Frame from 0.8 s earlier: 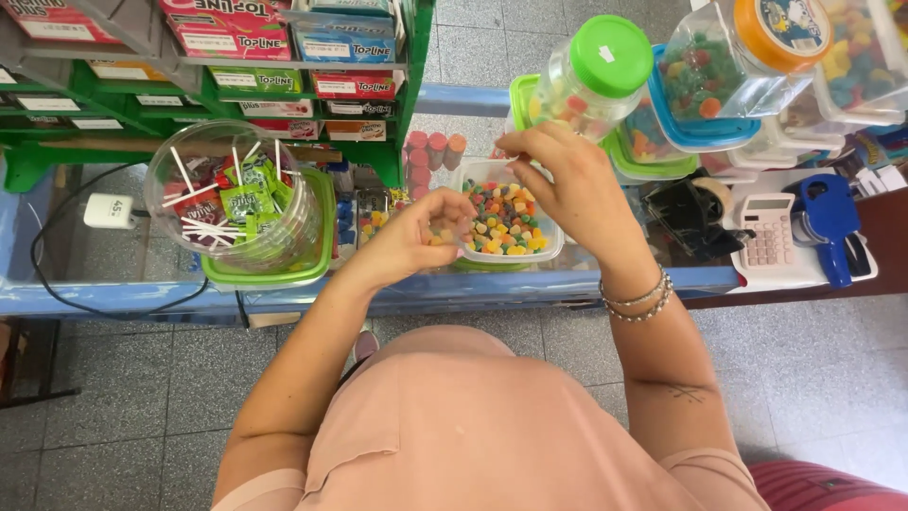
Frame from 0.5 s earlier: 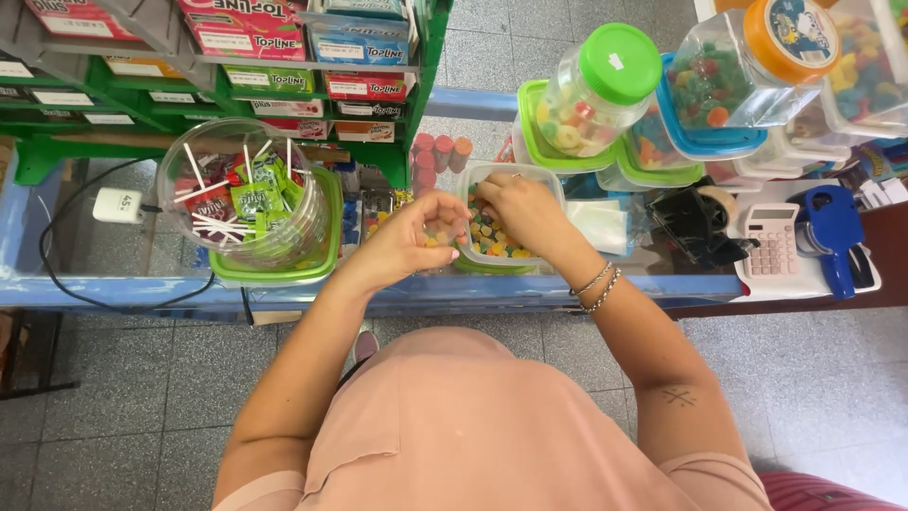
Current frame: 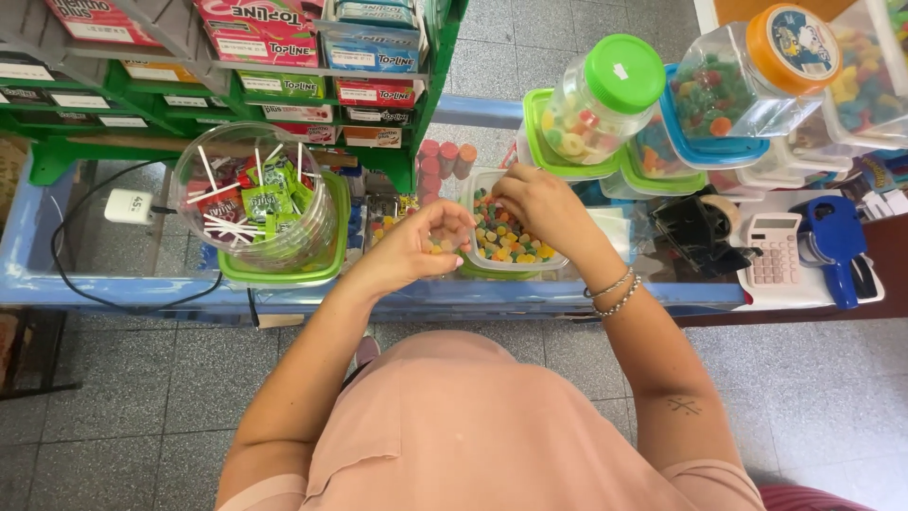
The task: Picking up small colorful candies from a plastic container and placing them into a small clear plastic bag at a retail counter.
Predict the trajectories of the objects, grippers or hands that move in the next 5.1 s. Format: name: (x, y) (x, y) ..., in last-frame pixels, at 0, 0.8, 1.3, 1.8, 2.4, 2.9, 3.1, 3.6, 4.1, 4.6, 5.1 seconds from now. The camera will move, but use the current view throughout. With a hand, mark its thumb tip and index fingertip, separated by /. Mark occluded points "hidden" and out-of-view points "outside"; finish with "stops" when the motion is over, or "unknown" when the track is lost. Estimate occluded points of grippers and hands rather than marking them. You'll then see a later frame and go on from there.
small clear plastic candy bag: (443, 240) (436, 239) (441, 247) (438, 248) (430, 244) (438, 238) (457, 239) (455, 241) (471, 242) (515, 239) (558, 226)
left hand: (460, 264)/(472, 222) (451, 264)/(461, 221) (456, 271)/(468, 231) (451, 271)/(466, 231) (444, 268)/(455, 228) (450, 262)/(463, 224) (468, 265)/(485, 226) (468, 263)/(487, 225) (481, 264)/(499, 227) (513, 264)/(532, 227) (554, 229)/(566, 205)
right hand: (499, 202)/(500, 199) (487, 210)/(480, 203) (497, 206)/(494, 194) (507, 217)/(496, 209) (513, 242)/(511, 240) (519, 227)/(514, 219) (519, 195)/(513, 191) (519, 242)/(517, 243) (540, 198)/(543, 192) (535, 230)/(543, 230) (570, 242)/(581, 198)

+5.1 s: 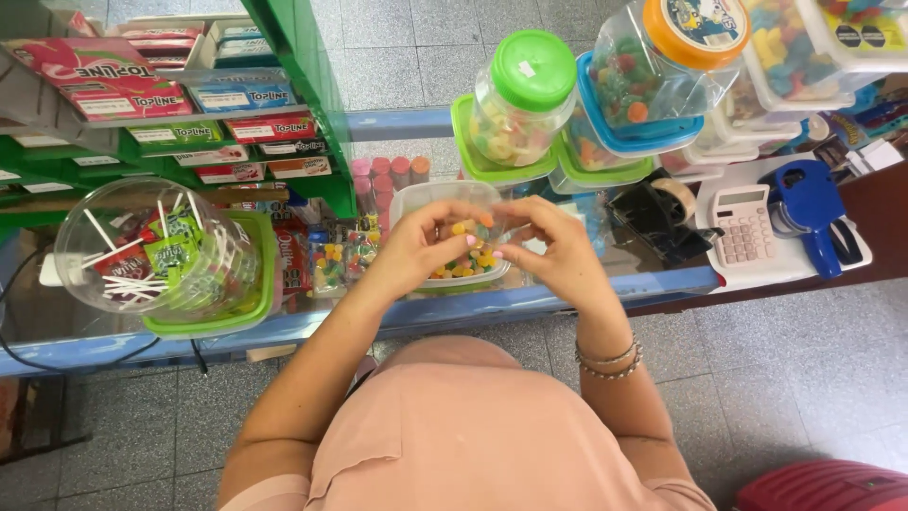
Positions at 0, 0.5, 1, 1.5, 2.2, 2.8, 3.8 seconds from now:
small clear plastic candy bag: (478, 238) (527, 241) (516, 253) (476, 247) (460, 234) (454, 236) (459, 250)
left hand: (474, 242)/(484, 215) (533, 249)/(529, 221) (526, 265)/(516, 228) (482, 257)/(476, 228) (460, 239)/(451, 215) (434, 218)/(437, 212) (432, 233)/(443, 227)
right hand: (493, 253)/(496, 207) (538, 264)/(541, 235) (514, 276)/(519, 236) (484, 259)/(487, 217) (485, 221)/(477, 217) (478, 225)/(478, 223) (490, 235)/(487, 223)

